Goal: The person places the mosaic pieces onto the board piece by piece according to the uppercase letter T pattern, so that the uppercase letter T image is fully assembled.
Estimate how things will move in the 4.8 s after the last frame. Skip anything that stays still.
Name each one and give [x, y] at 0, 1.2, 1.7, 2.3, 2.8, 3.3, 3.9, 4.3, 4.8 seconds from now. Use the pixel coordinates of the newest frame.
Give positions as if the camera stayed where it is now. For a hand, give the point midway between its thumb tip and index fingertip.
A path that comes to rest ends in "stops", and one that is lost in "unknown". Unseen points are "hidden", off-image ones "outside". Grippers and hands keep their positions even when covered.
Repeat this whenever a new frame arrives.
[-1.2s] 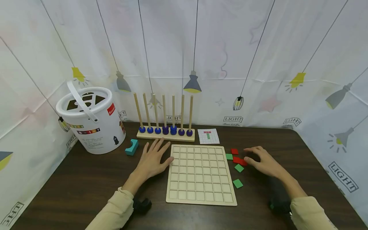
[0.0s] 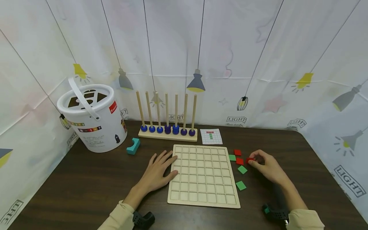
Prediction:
red square mosaic tile: [251, 160] [206, 152] [197, 153] [193, 157] stops
right hand: [253, 158] [213, 150] [204, 151] [200, 153] [199, 154] [201, 152] [223, 146] [242, 150] [243, 152]

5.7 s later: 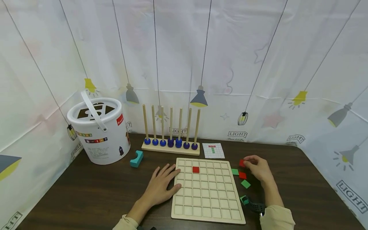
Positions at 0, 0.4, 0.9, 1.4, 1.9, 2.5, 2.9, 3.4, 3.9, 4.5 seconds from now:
red square mosaic tile: [243, 164] [240, 161] [228, 160] [217, 164] [207, 166] [203, 170] stops
right hand: [248, 160] [246, 157] [234, 156] [224, 160] [215, 162] [210, 166] [210, 167] [209, 168] [211, 165] [233, 164]

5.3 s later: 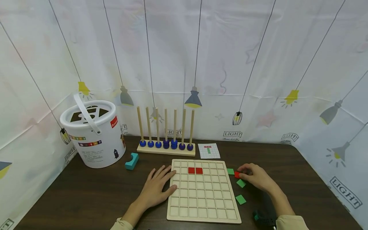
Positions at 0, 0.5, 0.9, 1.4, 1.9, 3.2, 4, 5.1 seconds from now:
red square mosaic tile: [237, 174] [238, 174] [237, 170] [229, 169] [223, 168] [209, 169] stops
right hand: [242, 171] [244, 170] [243, 165] [234, 164] [229, 163] [215, 164] [213, 165] [230, 161]

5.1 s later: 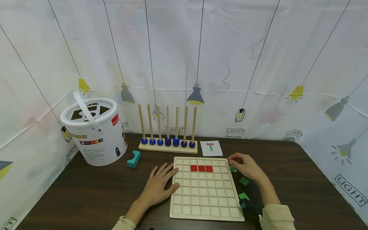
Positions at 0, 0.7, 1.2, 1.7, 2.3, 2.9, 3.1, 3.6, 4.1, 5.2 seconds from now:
green square mosaic tile: [233, 169] [233, 168] [234, 167] [232, 163] [219, 165] [209, 168] [206, 170] [202, 174] stops
right hand: [233, 159] [237, 166] [238, 165] [237, 159] [225, 161] [215, 164] [213, 165] [209, 170] stops

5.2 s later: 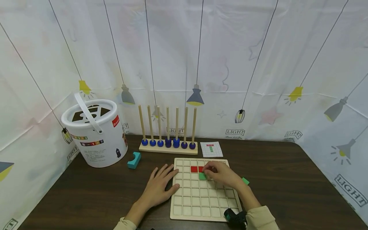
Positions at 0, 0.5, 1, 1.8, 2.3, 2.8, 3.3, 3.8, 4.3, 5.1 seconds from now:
green square mosaic tile: [246, 181] [246, 181] [246, 181] [246, 181] [246, 182] [239, 177] [226, 177] [217, 177] [210, 179] [204, 183]
right hand: [209, 170] [231, 165] [249, 176] [250, 179] [253, 179] [246, 174] [233, 172] [224, 171] [217, 174] [212, 179]

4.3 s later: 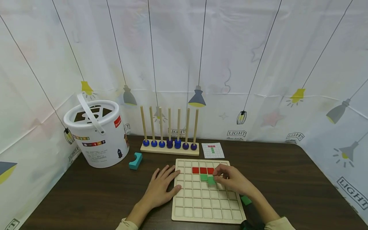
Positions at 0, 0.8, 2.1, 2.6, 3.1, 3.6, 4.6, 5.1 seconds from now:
green square mosaic tile: [211, 180] [206, 184] stops
green square mosaic tile: [246, 201] [246, 201] [246, 201] [246, 201] [244, 200] [246, 199] [251, 199] [248, 193]
right hand: [219, 175] [214, 180] [224, 182] [240, 185] [247, 192] [250, 196] [250, 198] [249, 190]

